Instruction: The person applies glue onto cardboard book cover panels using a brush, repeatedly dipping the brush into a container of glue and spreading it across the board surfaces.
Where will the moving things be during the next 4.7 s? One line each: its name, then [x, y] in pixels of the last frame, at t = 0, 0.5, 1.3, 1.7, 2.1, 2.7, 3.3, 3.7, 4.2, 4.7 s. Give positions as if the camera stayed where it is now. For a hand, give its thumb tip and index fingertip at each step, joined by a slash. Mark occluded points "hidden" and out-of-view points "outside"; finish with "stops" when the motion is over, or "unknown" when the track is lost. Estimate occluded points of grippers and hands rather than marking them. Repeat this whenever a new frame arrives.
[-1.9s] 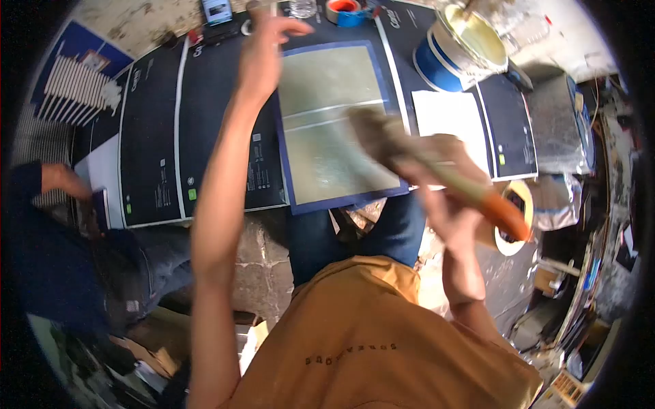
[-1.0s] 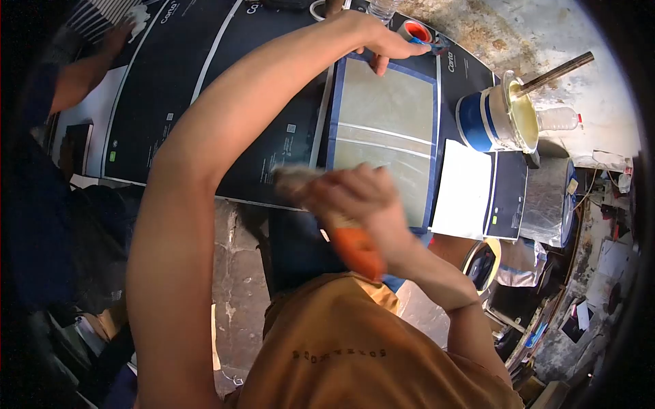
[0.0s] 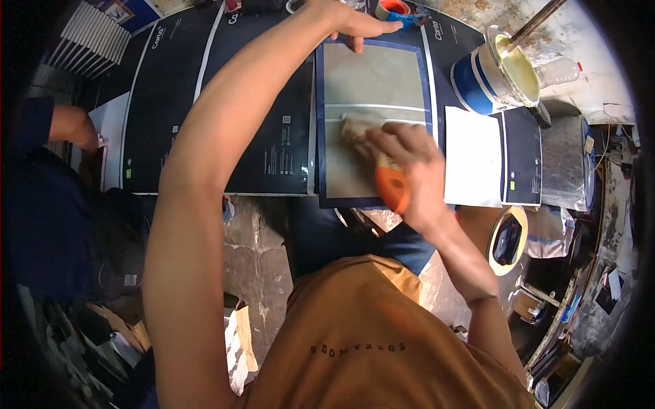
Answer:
wide glue brush with orange-tipped handle: [377, 158] [355, 232] [330, 232] [372, 238] [408, 223] [384, 247] [423, 173] [464, 184] [479, 198] [537, 202]
left hand: [399, 36]/[371, 30] [401, 34]/[351, 47] [398, 42]/[373, 29] [408, 43]/[382, 36] [406, 39]/[375, 37] [411, 43]/[359, 41] [384, 37]/[384, 28] [397, 39]/[383, 26] [398, 41]/[375, 27] [368, 70]/[355, 58]
right hand: [380, 164]/[371, 136] [362, 239]/[348, 217] [339, 237]/[322, 216] [376, 242]/[363, 224] [411, 228]/[398, 214] [390, 241]/[386, 227] [427, 178]/[420, 168] [467, 183]/[460, 166] [482, 206]/[478, 191] [522, 207]/[529, 193]

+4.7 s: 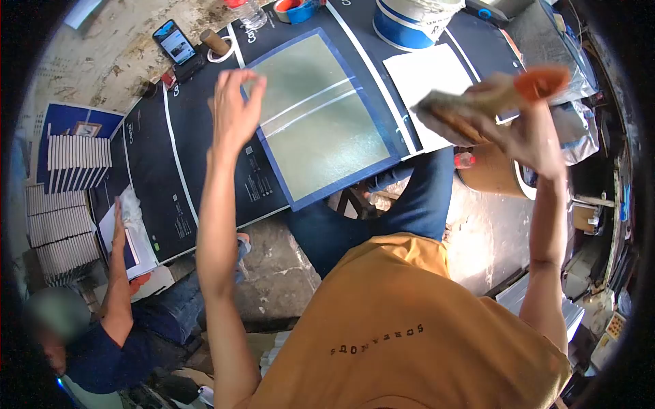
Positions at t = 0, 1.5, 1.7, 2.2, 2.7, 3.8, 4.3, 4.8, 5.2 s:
wide glue brush with orange-tipped handle: [486, 102] [347, 41] [284, 58] [372, 21] outside [309, 58] [322, 85] [272, 74] [392, 30]
left hand: [264, 83]/[253, 79] [306, 195]/[287, 175] [308, 192]/[289, 176] [307, 194]/[288, 173] [309, 193]/[288, 169] [313, 193]/[293, 170] [316, 191]/[297, 167] [315, 190]/[297, 167] [310, 191]/[286, 166]
right hand: [469, 118]/[471, 98] [350, 56]/[339, 41] [286, 64]/[277, 51] [369, 36]/[365, 24] outside [296, 66]/[319, 59] [307, 95]/[323, 104] [272, 73]/[287, 79] [373, 18]/[388, 33]

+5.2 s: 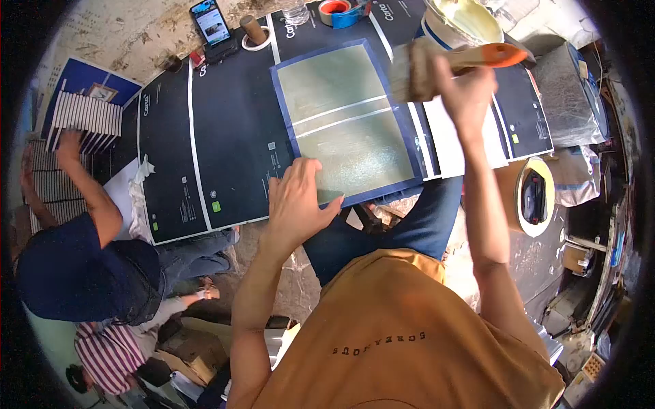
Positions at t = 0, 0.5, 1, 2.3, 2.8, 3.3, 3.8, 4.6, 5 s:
wide glue brush with orange-tipped handle: [445, 63] [469, 105] [550, 189] [563, 64] [468, 7] outside outside [407, 39] [373, 123]
blue-edged cardboard book cover: [343, 119] [343, 119] [344, 119] [129, 200] stops
left hand: [336, 199]/[318, 170] [336, 197]/[312, 167] [295, 121]/[264, 105] [244, 142]/[246, 135] [309, 194]/[308, 180] [224, 256]/[222, 251] [223, 222]/[225, 202] [286, 174]/[303, 154] [285, 178]/[304, 156]
right hand: [432, 49]/[440, 64] [461, 90]/[466, 100] [557, 185]/[556, 186] [569, 89]/[574, 83] [465, 1]/[472, 5] outside outside [397, 29]/[398, 10] [366, 121]/[376, 115]

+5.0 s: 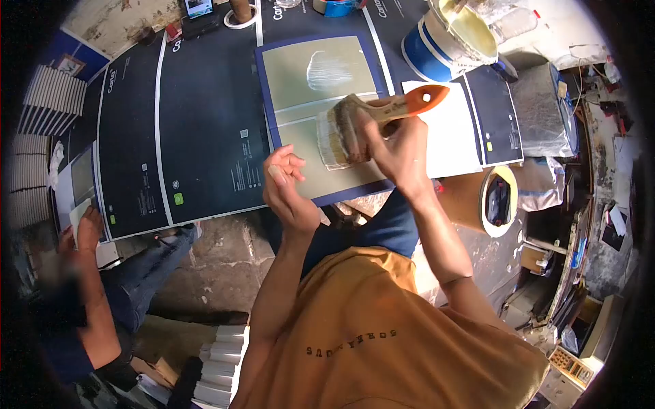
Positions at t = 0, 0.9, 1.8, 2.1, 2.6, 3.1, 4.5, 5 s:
wide glue brush with orange-tipped handle: [370, 120] [482, 101] [281, 36] [271, 42] [287, 24] [358, 22] [564, 136] [552, 110]
left hand: [270, 172]/[291, 148] [268, 178]/[296, 151] [288, 166]/[309, 168] [278, 167]/[308, 166] [302, 160]/[313, 162] [293, 163]/[315, 162] [303, 153]/[281, 122] [318, 213]/[296, 203]
right hand: [365, 117]/[373, 111] [495, 87]/[486, 83] [284, 25]/[276, 26] [273, 39]/[264, 35] [283, 3]/[281, 2] [353, 18]/[358, 13] [577, 120]/[574, 105] [559, 103]/[556, 89]

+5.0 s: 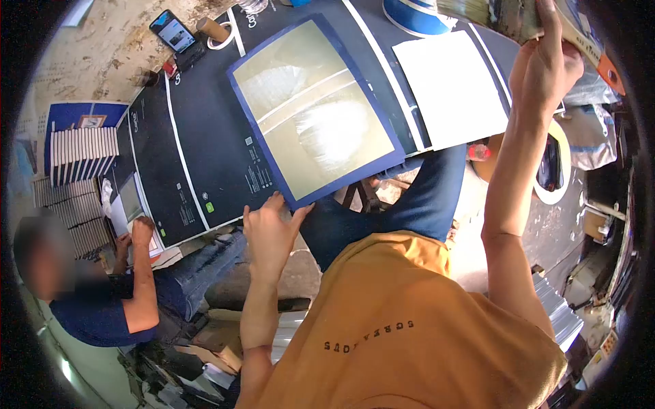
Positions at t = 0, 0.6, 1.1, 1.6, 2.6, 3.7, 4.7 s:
wide glue brush with orange-tipped handle: [548, 22] [536, 7] [572, 56] [546, 14] outside hidden outside
blue-edged cardboard book cover: [310, 105] [310, 105] [310, 105] [310, 104] [307, 107] [306, 90] hidden
left hand: [308, 207]/[289, 200] [186, 85]/[224, 91] [195, 57]/[239, 76] [200, 85]/[245, 71] [210, 108]/[256, 78] [205, 80]/[253, 71] unknown

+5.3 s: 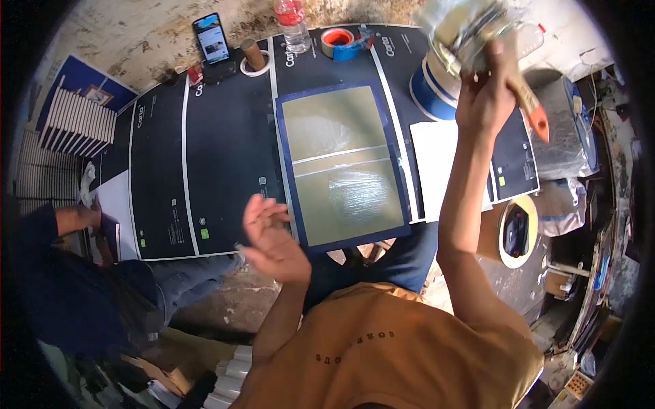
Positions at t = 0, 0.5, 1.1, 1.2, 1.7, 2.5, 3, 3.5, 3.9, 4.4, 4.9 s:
wide glue brush with orange-tipped handle: [491, 56] [428, 143] [461, 194] [424, 205] [441, 237] [469, 170] [433, 115] [413, 141] [432, 193] [434, 227] [393, 101]
left hand: [236, 252]/[254, 195] [274, 239]/[297, 211] [269, 253]/[286, 217] [270, 252]/[286, 217] [273, 248]/[293, 213] [274, 242]/[299, 210] [280, 238]/[303, 205] [292, 227]/[312, 204] [292, 229]/[311, 203] [289, 236]/[308, 205] [287, 235]/[307, 204]
right hand: [494, 46]/[494, 43] [408, 138]/[417, 133] [450, 182]/[483, 157] [405, 197]/[443, 164] [427, 231]/[455, 196] [450, 162]/[457, 153] [419, 109]/[425, 101] [407, 139]/[414, 135] [413, 194]/[417, 178] [421, 227]/[430, 219] [384, 111]/[389, 98]

